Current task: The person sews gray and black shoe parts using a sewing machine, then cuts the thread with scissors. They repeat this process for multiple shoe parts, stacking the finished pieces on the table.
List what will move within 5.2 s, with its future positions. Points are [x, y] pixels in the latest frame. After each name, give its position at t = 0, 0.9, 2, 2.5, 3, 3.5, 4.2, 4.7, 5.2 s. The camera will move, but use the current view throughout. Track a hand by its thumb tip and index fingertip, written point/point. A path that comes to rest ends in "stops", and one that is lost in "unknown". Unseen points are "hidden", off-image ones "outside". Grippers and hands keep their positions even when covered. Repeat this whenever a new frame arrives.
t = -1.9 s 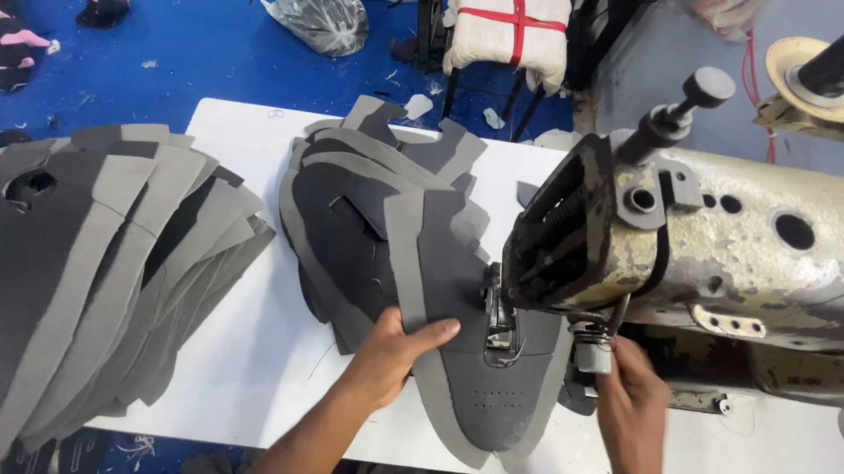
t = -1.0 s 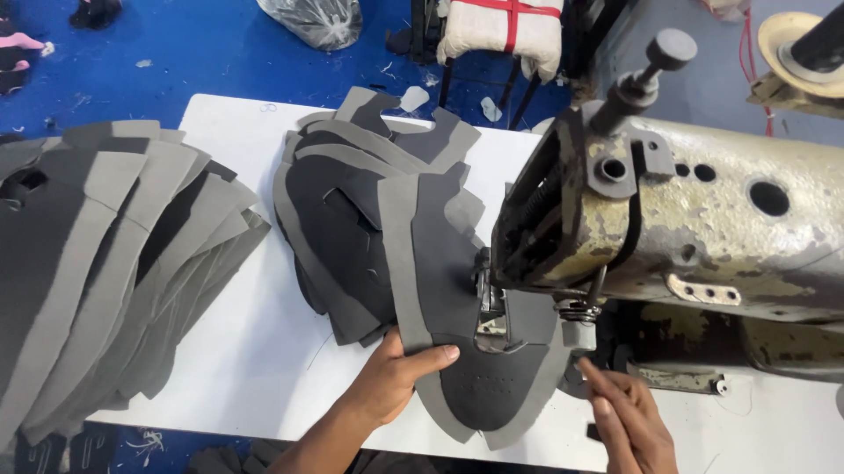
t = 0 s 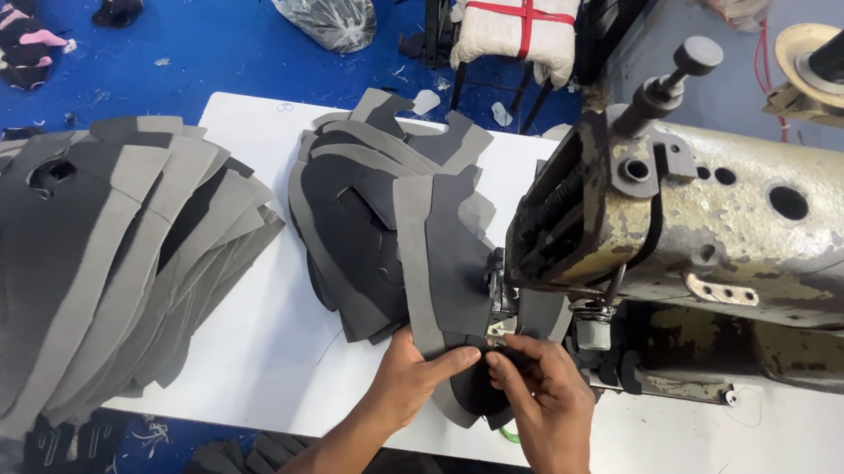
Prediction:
gray and black shoe upper: [471, 320] [470, 322] [471, 319] [471, 321] [471, 316] [470, 283] [466, 284] [467, 288] [478, 292]
left hand: [471, 352]/[472, 331] [472, 355]/[465, 326] [468, 350]/[469, 325] [471, 350]/[471, 327] [472, 345]/[473, 322] [478, 296]/[479, 286] [476, 296]/[446, 259] [462, 300]/[432, 243] [473, 276]/[475, 206]
right hand: [498, 358]/[507, 336] [522, 366]/[547, 354] [523, 363]/[547, 350] [525, 362]/[549, 348] [527, 358]/[555, 344] [528, 310]/[547, 308] [513, 312]/[514, 292] [502, 323]/[506, 302] [490, 318]/[501, 307]

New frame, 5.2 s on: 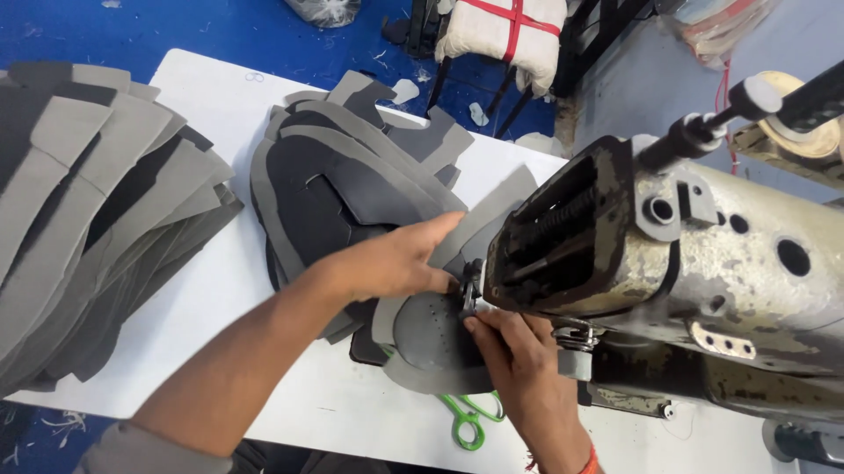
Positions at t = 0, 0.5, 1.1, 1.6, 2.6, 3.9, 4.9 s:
gray and black shoe upper: [462, 300] [456, 300] [457, 305] [463, 311] [454, 322] [470, 311] [469, 295]
left hand: [459, 284]/[465, 211] [453, 270]/[505, 241] [453, 326]/[449, 307] [453, 329]/[456, 319] [454, 298]/[448, 272] [455, 305]/[439, 285] [458, 299]/[462, 290]
right hand: [471, 329]/[483, 318] [467, 323]/[490, 310] [475, 341]/[485, 313] [486, 343]/[485, 318] [475, 344]/[478, 316] [519, 333]/[522, 312] [474, 377]/[490, 320]

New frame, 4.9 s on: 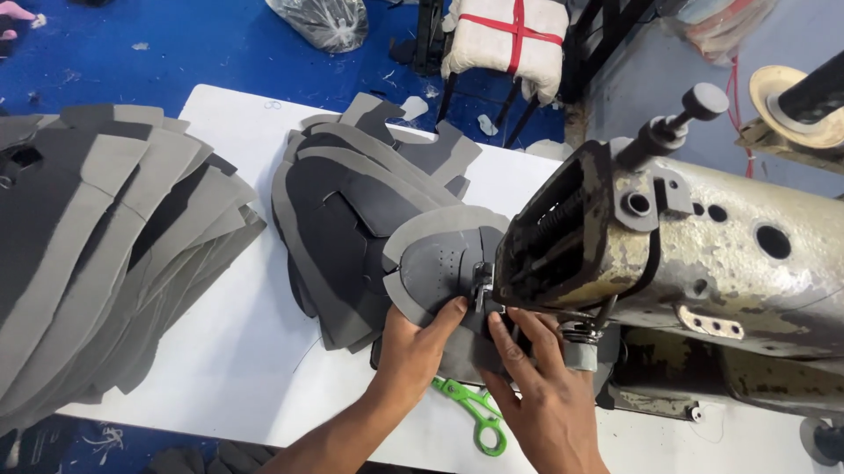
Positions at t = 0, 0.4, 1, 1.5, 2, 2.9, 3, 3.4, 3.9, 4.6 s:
gray and black shoe upper: [472, 296] [474, 286] [433, 319] [439, 311] [439, 303] [425, 291] [427, 289] [431, 284] [421, 307] [422, 318]
left hand: [461, 300]/[466, 292] [462, 292]/[462, 284] [435, 435]/[419, 441] [443, 306]/[443, 305] [441, 306]/[449, 304] [465, 328]/[449, 311] [467, 323]/[450, 310] [476, 318]/[458, 310] [455, 317]/[450, 311] [453, 304]/[447, 305]
right hand: [482, 376]/[493, 319] [480, 369]/[493, 319] [530, 360]/[546, 334] [460, 365]/[497, 315] [462, 357]/[496, 310] [522, 320]/[517, 298] [523, 322]/[514, 301] [525, 299]/[527, 284] [490, 358]/[512, 326] [488, 338]/[497, 308]

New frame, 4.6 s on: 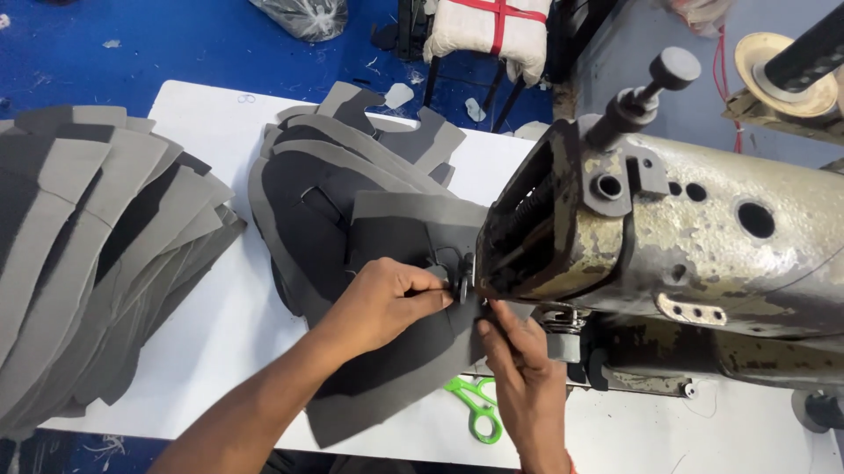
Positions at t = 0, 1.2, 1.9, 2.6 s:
gray and black shoe upper: [415, 316] [467, 308] [456, 308] [451, 333]
left hand: [446, 301]/[440, 302] [458, 306]/[462, 309] [443, 302]/[440, 288] [424, 355]/[426, 325]
right hand: [485, 334]/[493, 302] [517, 278]/[511, 254] [524, 302]/[522, 278] [509, 336]/[495, 304]

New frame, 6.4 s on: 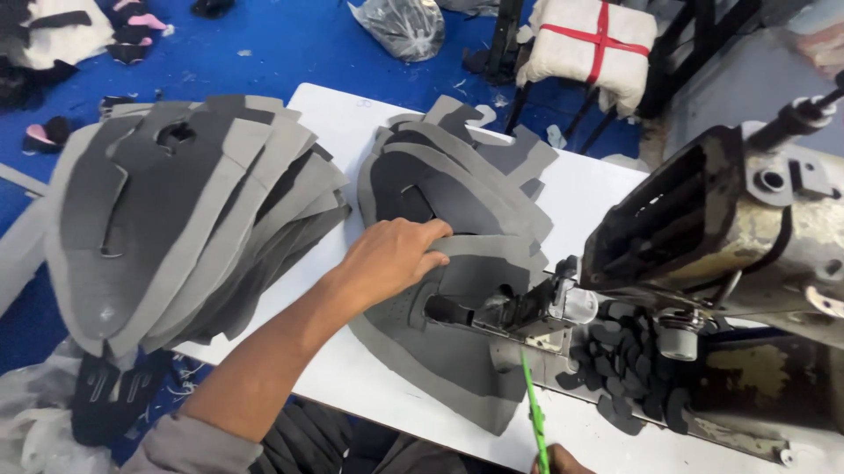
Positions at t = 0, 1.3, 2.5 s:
gray and black shoe upper: [448, 329] [423, 321] [334, 231]
green-handled scissors: [534, 408] [590, 417] [590, 417]
left hand: [446, 259]/[442, 231] [403, 386]/[419, 341] [383, 308]/[401, 268]
right hand: [501, 461]/[523, 428] [508, 343]/[488, 307] [508, 363]/[500, 339]

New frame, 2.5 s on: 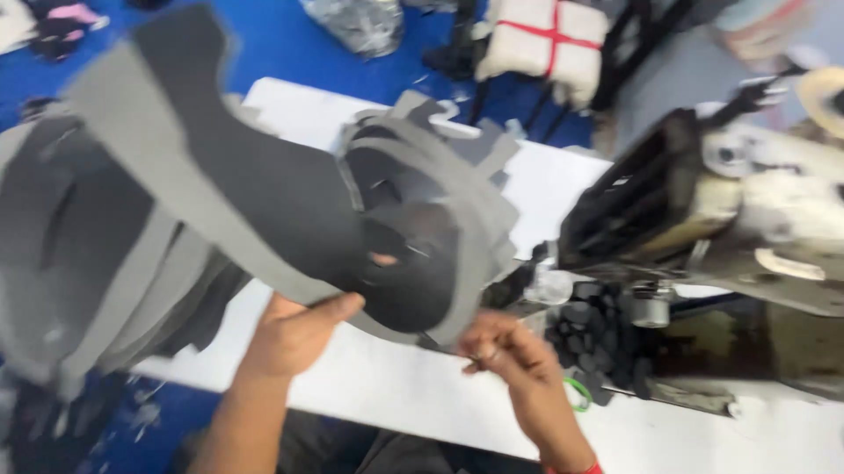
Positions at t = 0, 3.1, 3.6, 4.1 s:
gray and black shoe upper: [310, 224] hidden [135, 222] [135, 222]
gray and black shoe upper: hidden [69, 260] [399, 318] [511, 372]
green-handled scissors: [576, 392] [513, 387] [562, 381] [562, 381]
left hand: [363, 300]/[379, 260] [74, 218]/[48, 156] [334, 392]/[330, 325] [452, 384]/[453, 355]
right hand: [488, 348]/[479, 325] [543, 394]/[534, 381] unknown

